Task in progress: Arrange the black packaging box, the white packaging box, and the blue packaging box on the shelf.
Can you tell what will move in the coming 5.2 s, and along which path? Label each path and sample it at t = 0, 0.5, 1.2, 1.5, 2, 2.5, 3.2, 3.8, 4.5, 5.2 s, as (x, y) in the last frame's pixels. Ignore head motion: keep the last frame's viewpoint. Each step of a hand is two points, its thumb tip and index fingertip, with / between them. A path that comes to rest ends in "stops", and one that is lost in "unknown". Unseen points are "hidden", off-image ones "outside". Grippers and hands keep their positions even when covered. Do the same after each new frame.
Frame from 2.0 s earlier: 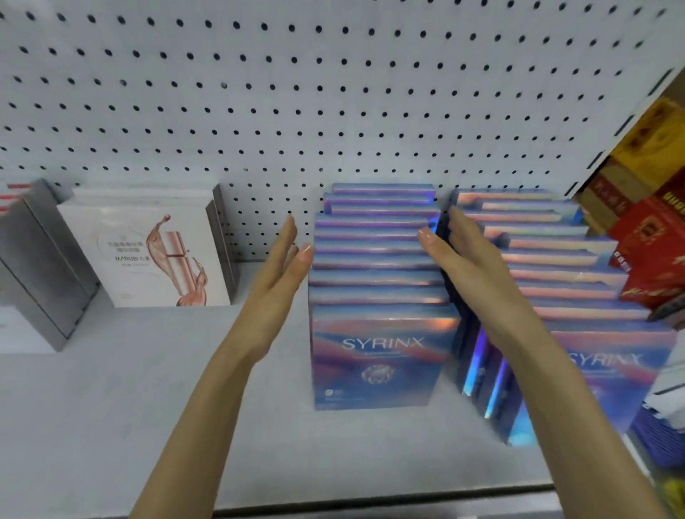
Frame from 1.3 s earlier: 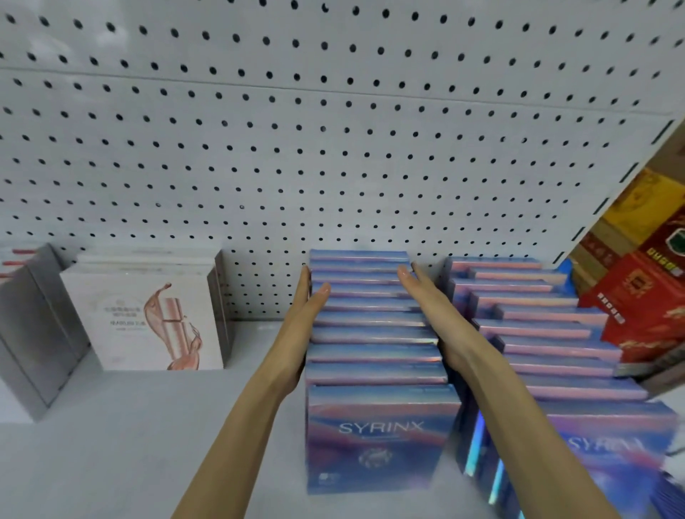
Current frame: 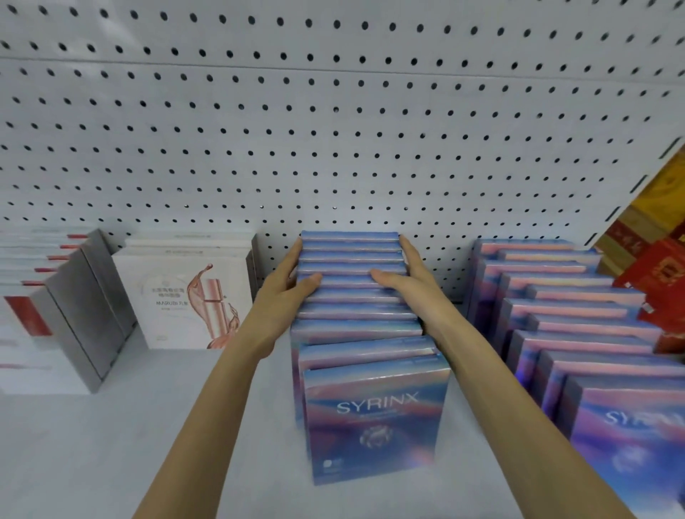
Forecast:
row of blue SYRINX boxes: (364, 351) (363, 352) (353, 349) (348, 345) stops
row of blue SYRINX boxes: (578, 358) (578, 358) (578, 358) (578, 358) (578, 358) (569, 357) (549, 351) (631, 361) (584, 352) (561, 351)
left hand: (320, 269)/(308, 235) (348, 426)/(296, 342) (320, 414)/(289, 355) (323, 402)/(277, 352) (597, 434)/(545, 353) (572, 438)/(511, 366) (564, 434)/(495, 371) (614, 356)/(514, 290) (550, 258)/(485, 244) (525, 249)/(476, 232)
right hand: (369, 268)/(394, 232) (382, 419)/(411, 353) (368, 409)/(426, 348) (383, 411)/(435, 350) outside (631, 419)/(645, 365) (584, 422)/(577, 385) outside/(676, 281) (616, 256)/(568, 245) (565, 248)/(547, 239)

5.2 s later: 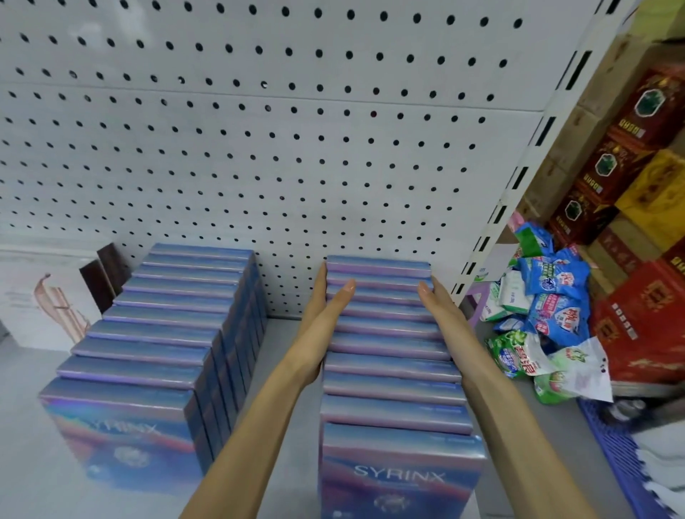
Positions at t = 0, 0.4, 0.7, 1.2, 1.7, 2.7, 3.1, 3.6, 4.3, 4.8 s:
row of blue SYRINX boxes: (391, 391) (379, 387) (373, 390) (370, 393) (353, 379) (357, 366) stops
left hand: (353, 280)/(329, 255) (323, 268)/(304, 249) (308, 287)/(292, 269) (327, 398)/(308, 347) (298, 376)/(300, 340) (314, 437)/(294, 385) (314, 448)/(283, 376) (315, 444)/(286, 374) (322, 298)/(307, 268) (322, 297)/(312, 267)
right hand: (418, 279)/(424, 265) (400, 280)/(401, 263) (417, 296)/(402, 282) (406, 419)/(408, 383) (385, 400)/(412, 356) (368, 441)/(398, 391) (377, 434)/(401, 389) (373, 440)/(397, 401) (380, 280)/(382, 276) (383, 285)/(388, 275)

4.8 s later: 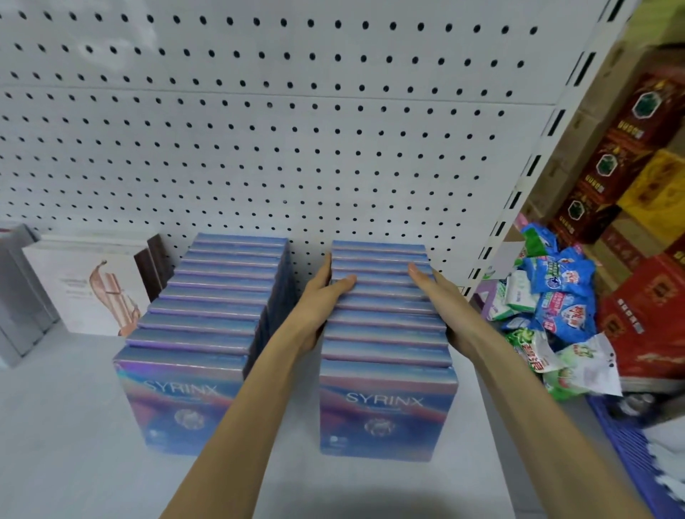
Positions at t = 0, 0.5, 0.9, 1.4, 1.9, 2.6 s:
left hand: (355, 277)/(342, 252) (350, 274)/(333, 253) (351, 282)/(332, 257) (357, 331)/(332, 286) (348, 373)/(324, 324) (351, 386)/(318, 322)
right hand: (410, 265)/(412, 259) (416, 289)/(430, 267) (417, 293)/(425, 271) (420, 317)/(436, 288) (426, 380)/(429, 331) (407, 382)/(438, 334)

